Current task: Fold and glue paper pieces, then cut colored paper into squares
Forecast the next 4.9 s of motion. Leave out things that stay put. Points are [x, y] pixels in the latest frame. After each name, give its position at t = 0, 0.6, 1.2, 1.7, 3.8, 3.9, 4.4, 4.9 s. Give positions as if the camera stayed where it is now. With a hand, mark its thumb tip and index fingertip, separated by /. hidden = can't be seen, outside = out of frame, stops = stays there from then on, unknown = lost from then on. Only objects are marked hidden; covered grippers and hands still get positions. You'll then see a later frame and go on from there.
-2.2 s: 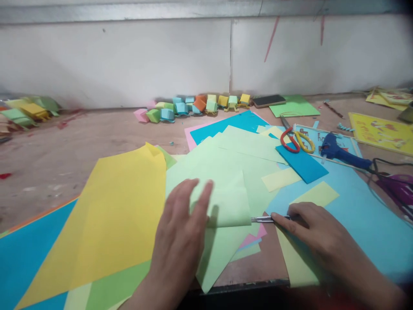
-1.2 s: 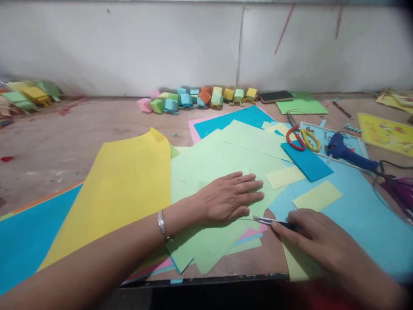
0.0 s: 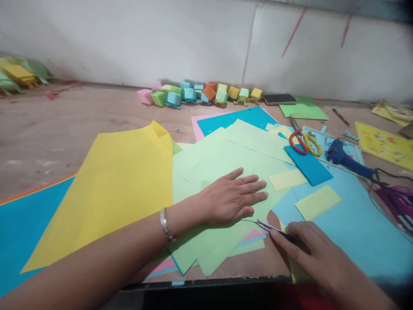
silver craft knife: [280, 233] [268, 229] [256, 225] [245, 226] [313, 206] stops
folded light green paper square: [231, 196] [231, 196] [231, 196] [231, 196] [231, 196] [231, 196] [232, 195] [268, 217]

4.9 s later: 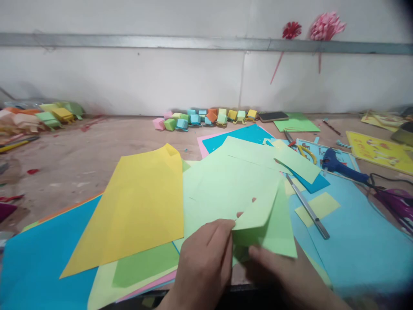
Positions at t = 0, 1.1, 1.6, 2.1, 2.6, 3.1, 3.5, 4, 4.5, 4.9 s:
yellow paper sheet: [139, 207] [131, 201] [155, 207] [211, 237] [218, 248] [229, 248] [236, 245] [243, 249] [235, 229] [225, 209]
folded light green paper square: [268, 222] hidden [284, 165] stops
left hand: [228, 232]/[237, 229] [171, 238]/[164, 213] [198, 255]/[201, 251] [172, 285]/[191, 255] [247, 186]/[247, 178] [268, 186]/[258, 206] [236, 217]/[224, 217] [219, 209]/[216, 214] [201, 201]/[201, 201] [195, 187]/[194, 187]

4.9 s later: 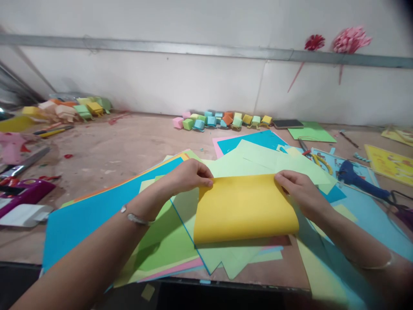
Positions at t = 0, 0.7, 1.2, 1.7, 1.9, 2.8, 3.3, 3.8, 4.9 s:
left hand: [213, 184]/[211, 185] [213, 177]/[212, 181] [213, 178]/[215, 180] [241, 180]/[230, 185] [246, 188]/[232, 185] [245, 204]/[243, 202] [254, 226]/[243, 204] [252, 224]/[258, 199] [251, 241]/[256, 195]
right hand: [275, 175]/[277, 188] [269, 177]/[267, 182] [271, 182]/[268, 186] [271, 182]/[268, 186] [271, 182]/[268, 185] [269, 181]/[268, 186] [268, 181]/[268, 186] [268, 179]/[266, 181] [261, 234]/[247, 236]

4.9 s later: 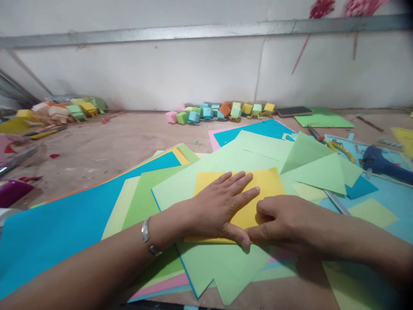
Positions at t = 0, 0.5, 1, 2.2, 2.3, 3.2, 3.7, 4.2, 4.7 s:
yellow paper sheet: [242, 206] [242, 206] [242, 206] [242, 206] [242, 206] [242, 206] [239, 207] [237, 200] [253, 159]
left hand: [254, 251]/[259, 190] [255, 251]/[259, 190] [257, 243]/[259, 190] [250, 214]/[260, 191] [250, 214]/[260, 191] [250, 214]/[259, 190] [249, 207]/[255, 181] [239, 192]/[245, 175] [194, 122]/[223, 143]
right hand: [267, 240]/[249, 242] [317, 239]/[327, 269] [300, 240]/[315, 247] [209, 288]/[200, 240] [202, 285]/[198, 241] unknown

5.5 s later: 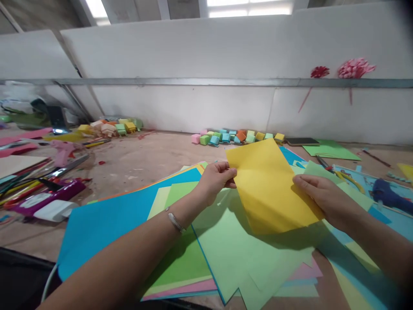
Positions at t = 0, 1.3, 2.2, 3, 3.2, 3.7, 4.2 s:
yellow paper sheet: [272, 188] [277, 198] [262, 192] [263, 196] [256, 201] [255, 207] [254, 206]
left hand: [241, 172]/[239, 172] [243, 204]/[252, 189] [232, 192]/[231, 190] [263, 235]/[262, 232] [260, 236]/[257, 252] [262, 241]/[253, 252] [218, 270]/[213, 275]
right hand: [289, 178]/[289, 185] [310, 165]/[303, 175] [286, 202]/[273, 205] [281, 219]/[283, 232] [288, 216]/[290, 228] [279, 229]/[271, 234] [282, 219]/[284, 231]

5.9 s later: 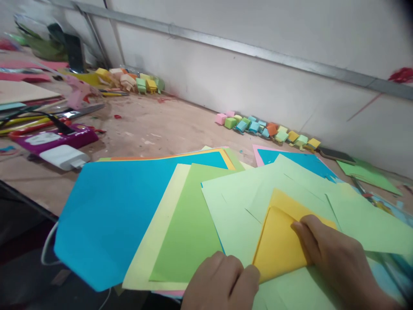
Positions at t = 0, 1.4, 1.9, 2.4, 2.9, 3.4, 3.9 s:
yellow paper sheet: [285, 237] [281, 236] [281, 230] [280, 235] [287, 237] [294, 233] [287, 230]
right hand: [298, 227]/[307, 238] [297, 224]/[296, 223] [298, 222]/[285, 208] [293, 220]/[285, 208] [296, 220]/[285, 212] [316, 282]/[297, 256] [348, 306]/[313, 252]

